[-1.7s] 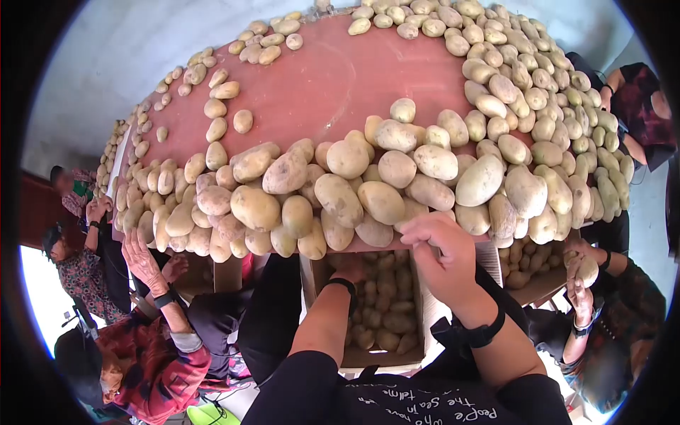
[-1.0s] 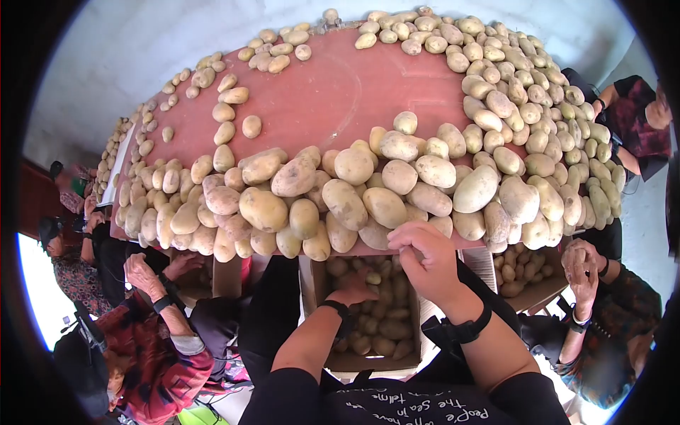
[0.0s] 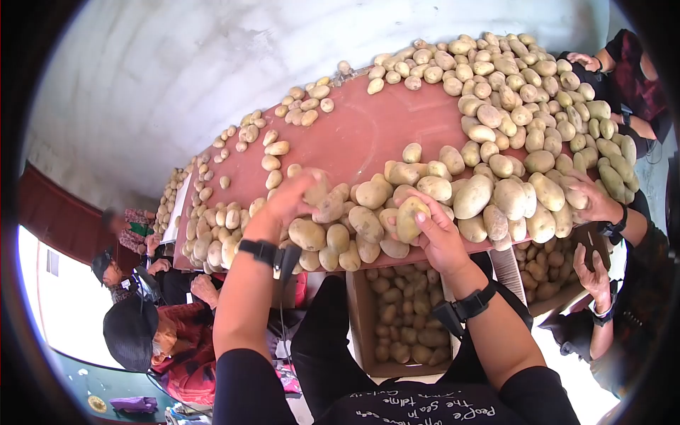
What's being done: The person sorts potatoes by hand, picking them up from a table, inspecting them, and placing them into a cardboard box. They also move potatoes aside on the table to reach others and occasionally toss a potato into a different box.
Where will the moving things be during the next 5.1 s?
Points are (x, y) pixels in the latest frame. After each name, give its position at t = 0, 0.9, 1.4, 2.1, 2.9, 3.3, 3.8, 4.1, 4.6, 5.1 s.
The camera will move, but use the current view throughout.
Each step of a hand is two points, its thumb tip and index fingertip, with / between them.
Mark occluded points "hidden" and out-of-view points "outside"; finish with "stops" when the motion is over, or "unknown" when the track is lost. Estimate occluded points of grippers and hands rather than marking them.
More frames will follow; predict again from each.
small yellow oval potato: (317, 188) (331, 184) stops
yellow-green potato: (411, 218) (409, 221) (397, 237) (331, 159) (346, 179) stops
yellowish oval potato: hidden hidden hidden hidden hidden hidden hidden hidden (341, 245) (347, 166)
left hand: (317, 175)/(323, 173) (317, 179)/(314, 171) (408, 260)/(416, 214) (330, 165)/(328, 146) (324, 182)/(327, 169) (372, 305)/(377, 302) (392, 316)/(392, 307) (397, 316)/(397, 306) (332, 257)/(338, 214) (346, 166)/(347, 145)
right hand: (420, 212)/(407, 192) (417, 227)/(412, 196) (397, 238)/(401, 217) (407, 234)/(402, 219) (414, 226)/(408, 221) (417, 224)/(411, 219) (409, 232)/(403, 227) (404, 237)/(399, 230) (412, 230)/(407, 223) (416, 226)/(411, 218)

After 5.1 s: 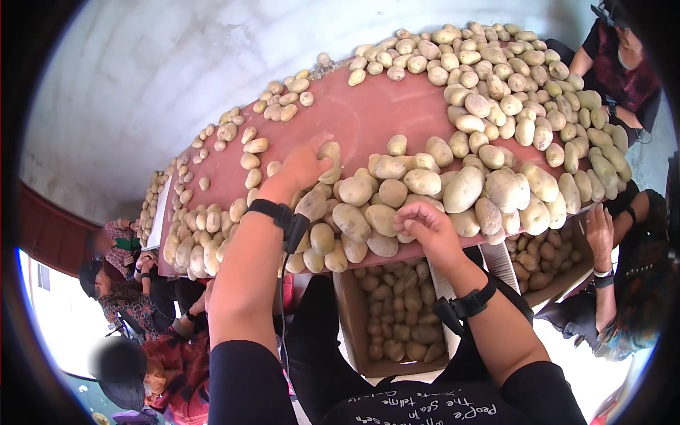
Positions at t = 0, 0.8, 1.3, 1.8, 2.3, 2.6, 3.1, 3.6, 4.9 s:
yellowish oval potato: (329, 161) (347, 166) stops
golden oblong potato: hidden hidden hidden hidden hidden (393, 323) (318, 173) (321, 180) (321, 180)
left hand: (329, 162)/(329, 139) (342, 256)/(350, 251) (384, 333)/(385, 324) (387, 325)/(388, 320) (389, 324)/(389, 321) (384, 327)/(392, 317) (306, 186)/(314, 160) (303, 179)/(307, 152) (415, 295)/(408, 277)
right hand: (406, 223)/(400, 215) (410, 219)/(405, 213) (399, 227)/(392, 223) (393, 237)/(386, 231) (392, 235)/(386, 229) (400, 228)/(393, 221) (406, 221)/(401, 215) (409, 222)/(404, 214) (407, 231)/(401, 223)

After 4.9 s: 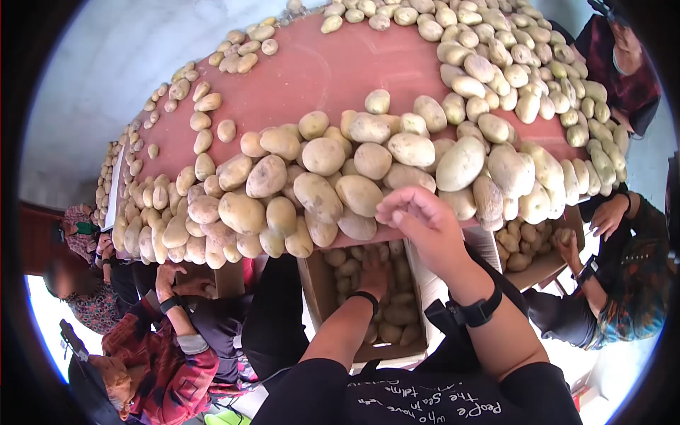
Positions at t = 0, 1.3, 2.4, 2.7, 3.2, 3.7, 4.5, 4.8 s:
small tan potato: hidden hidden hidden (178, 144) (214, 159) (186, 173) hidden hidden
large long speckled potato: hidden hidden (336, 280) (354, 214) (361, 201) (342, 233) (227, 145) (224, 147)
left hand: (387, 272)/(380, 252) (391, 272)/(385, 260) (284, 274)/(323, 263) (185, 157)/(185, 130) (217, 165)/(221, 150) (337, 258)/(343, 182) (223, 149)/(222, 131) (213, 157)/(211, 137)
right hand: (395, 216)/(388, 206) (372, 224)/(364, 216) (357, 307)/(323, 257) (367, 242)/(356, 190) (368, 228)/(364, 182) (351, 255)/(348, 202) (364, 236)/(346, 210) (368, 227)/(356, 210)

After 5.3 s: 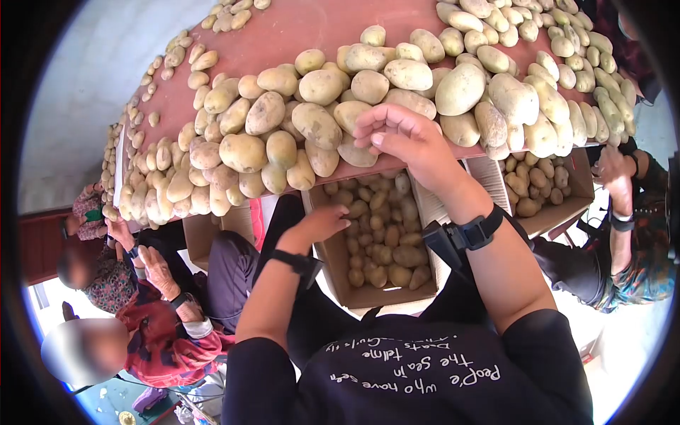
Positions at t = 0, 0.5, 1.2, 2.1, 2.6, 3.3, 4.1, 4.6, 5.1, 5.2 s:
plump pale potato: hidden hidden (356, 213) (314, 48) (323, 55) stops
tan oval potato: hidden hidden hidden hidden hidden hidden hidden (375, 209) (457, 61) (461, 54)
smooth yellow oval potato: hidden hidden hidden hidden hidden hidden hidden (367, 233) (285, 162) (267, 154)
left hand: (344, 227)/(345, 216) (352, 205)/(354, 194) (354, 232)/(345, 196) (312, 59)/(311, 27) (306, 86)/(308, 65) (350, 192)/(345, 179) (352, 204)/(352, 191) (370, 221)/(363, 198) (281, 182)/(274, 142) (264, 174)/(249, 139)
right hand: (375, 139)/(361, 126) (370, 152)/(354, 138) (365, 186)/(352, 178) (406, 119)/(399, 93) (417, 110)/(408, 96) (395, 134)/(386, 123) (372, 159)/(361, 146) (377, 228)/(351, 203) (451, 81)/(479, 38) (456, 76)/(485, 40)

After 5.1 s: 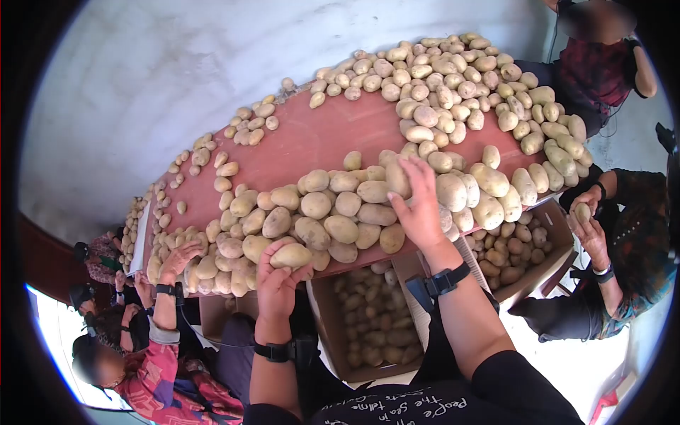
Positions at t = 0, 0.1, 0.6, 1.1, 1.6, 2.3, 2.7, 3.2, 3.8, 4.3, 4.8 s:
smooth yellow oval potato: (290, 256) (278, 250) (274, 206) (289, 214) stops
round pinkish potato: hidden hidden hidden hidden hidden hidden hidden hidden (377, 298) (334, 233) (329, 203)
rounded beige potato: hidden hidden hidden hidden hidden hidden hidden hidden hidden (312, 273) (221, 226)
left hand: (287, 267)/(283, 242) (276, 262)/(267, 239) (278, 218)/(264, 202) (282, 254)/(279, 245) (376, 287)/(370, 269) (395, 278)/(391, 260) (396, 278)/(392, 261) (398, 279)/(393, 261) (377, 299)/(386, 289) (295, 286)/(318, 250) (233, 234)/(216, 220)
right hand: (392, 195)/(404, 161) (395, 191)/(407, 162) (394, 196)/(394, 178) (400, 195)/(396, 182) (393, 208)/(388, 200) (379, 226)/(369, 221) (368, 234)/(361, 227) (365, 237)/(360, 231) (357, 268)/(348, 260) (333, 255)/(323, 213) (330, 223)/(323, 191)

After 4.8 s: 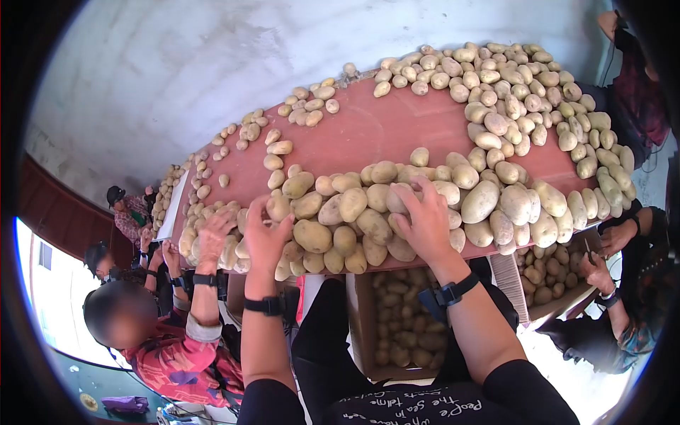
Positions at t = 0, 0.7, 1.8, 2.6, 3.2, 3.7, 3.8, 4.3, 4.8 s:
rounded beige potato: (278, 207) (308, 208) (308, 208) (308, 208) (308, 208) hidden hidden hidden hidden
pale oblong potato: hidden hidden hidden (400, 276) (426, 192) (412, 203) (411, 203) (408, 206) (305, 179)
tan oblong potato: hidden hidden hidden hidden (295, 241) (302, 215) (305, 201) (325, 190) hidden
left hand: (290, 217)/(273, 200) (305, 227)/(297, 214) (412, 295)/(409, 278) (385, 272)/(407, 262) (303, 253)/(287, 234) (305, 228)/(289, 208) (308, 211)/(292, 192) (336, 196)/(323, 182) (315, 192)/(303, 165)
right hand: (399, 219)/(399, 185) (412, 209)/(411, 188) (438, 238)/(432, 230) (408, 297)/(390, 261) (428, 208)/(433, 185) (415, 217)/(424, 195) (415, 219)/(423, 196) (411, 222)/(419, 198) (402, 233)/(401, 216)

